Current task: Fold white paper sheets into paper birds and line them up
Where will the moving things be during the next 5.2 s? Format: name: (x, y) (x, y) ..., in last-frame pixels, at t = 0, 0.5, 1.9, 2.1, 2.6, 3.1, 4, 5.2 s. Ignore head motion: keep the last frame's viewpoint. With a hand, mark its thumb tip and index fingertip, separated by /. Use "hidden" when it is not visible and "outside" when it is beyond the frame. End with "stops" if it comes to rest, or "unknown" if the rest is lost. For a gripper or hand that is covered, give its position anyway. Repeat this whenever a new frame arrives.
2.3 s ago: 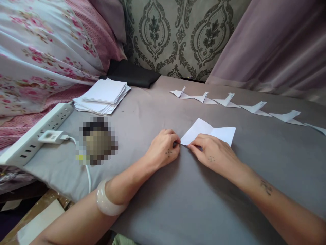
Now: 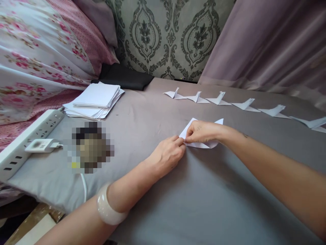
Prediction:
creased white paper sheet: (200, 134) (202, 136) (195, 135) (193, 136) (190, 139) (197, 134) (196, 132) (197, 130)
left hand: (178, 150)/(179, 155) (180, 152)/(183, 150) (182, 153)/(192, 145) (181, 153)/(192, 147) (178, 153)/(193, 147) (178, 152)/(195, 147) (179, 144)/(180, 145) (180, 144)/(178, 146)
right hand: (190, 142)/(196, 142) (194, 144)/(200, 145) (197, 141)/(194, 144) (190, 141)/(188, 142) (187, 137)/(185, 142) (204, 149)/(197, 146) (199, 157)/(192, 146) (196, 156)/(187, 145)

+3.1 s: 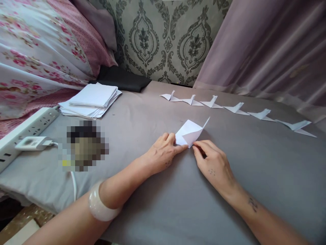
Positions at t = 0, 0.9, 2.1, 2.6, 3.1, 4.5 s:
left hand: (172, 151)/(189, 146) (174, 143)/(175, 143) (175, 143)/(173, 145) (163, 136)/(167, 138) (170, 139)/(170, 142) (167, 141)/(170, 141)
right hand: (197, 148)/(191, 145) (192, 155)/(186, 144) (189, 154)/(181, 143) (187, 154)/(180, 144) (186, 154)/(179, 144) (184, 155)/(178, 144)

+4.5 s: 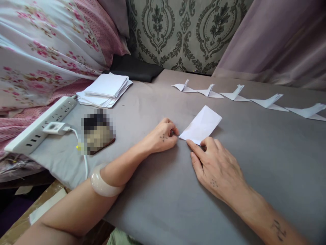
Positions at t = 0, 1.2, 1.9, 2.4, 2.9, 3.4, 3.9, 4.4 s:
creased white paper sheet: (202, 126) (200, 128) (210, 132) (214, 132) (199, 128) (190, 134) stops
left hand: (175, 136)/(179, 136) (176, 133)/(179, 132) (182, 148)/(202, 146) (180, 143)/(203, 136) (196, 147)/(203, 149) (203, 155)/(201, 157) (210, 153)/(199, 157) (205, 155)/(202, 158)
right hand: (194, 153)/(187, 140) (206, 158)/(203, 154) (214, 160)/(202, 135) (231, 146)/(219, 139) (228, 139)/(216, 140) (224, 166)/(210, 162) (233, 174)/(218, 166) (234, 171)/(220, 164)

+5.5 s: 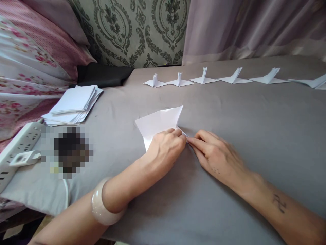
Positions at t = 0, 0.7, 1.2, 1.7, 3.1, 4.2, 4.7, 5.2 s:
creased white paper sheet: (160, 126) (160, 124) (160, 123) (160, 123) (165, 123) (167, 125) (165, 125) (164, 125)
left hand: (179, 144)/(178, 149) (185, 139)/(179, 145) (184, 138)/(181, 144) (187, 138)/(180, 145) (170, 140)/(170, 141) (166, 143)/(164, 145) (164, 140)/(164, 138) (164, 142)/(163, 141)
right hand: (194, 145)/(190, 148) (195, 141)/(193, 145) (197, 141)/(194, 144) (205, 150)/(193, 147) (192, 153)/(185, 144) (188, 154)/(182, 143) (180, 156)/(177, 142) (186, 155)/(190, 154)

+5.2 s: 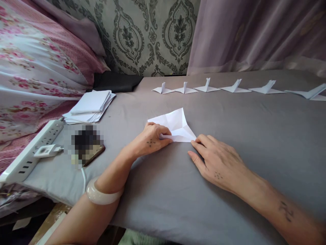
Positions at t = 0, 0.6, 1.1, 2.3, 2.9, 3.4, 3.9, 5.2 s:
creased white paper sheet: (173, 126) (191, 131) (186, 122) (183, 121) (181, 122) (181, 122) (180, 122) (183, 122)
left hand: (172, 140)/(170, 140) (180, 142)/(182, 146) (160, 134)/(174, 127) (166, 135)/(167, 137) (165, 135)/(168, 135) (164, 146)/(168, 147) (166, 153)/(172, 141) (177, 143)/(177, 145)
right hand: (192, 153)/(195, 152) (205, 147)/(201, 149) (195, 140)/(187, 139) (178, 131)/(187, 135) (180, 132)/(184, 134) (181, 132)/(184, 133) (180, 132)/(184, 134) (178, 130)/(184, 130)

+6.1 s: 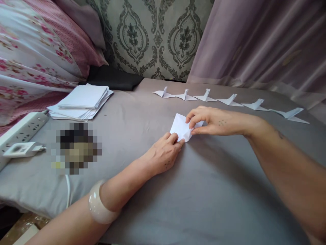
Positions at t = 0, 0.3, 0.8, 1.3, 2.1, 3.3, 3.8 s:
left hand: (180, 149)/(184, 142) (179, 149)/(184, 142) (182, 151)/(185, 141) (182, 151)/(187, 142) (172, 145)/(175, 143) (170, 138)/(173, 136) (165, 143)/(172, 138)
right hand: (193, 134)/(191, 134) (183, 134)/(182, 134) (189, 126)/(184, 123) (195, 143)/(186, 140) (196, 151)/(183, 141) (195, 153)/(183, 145) (187, 154)/(179, 143)

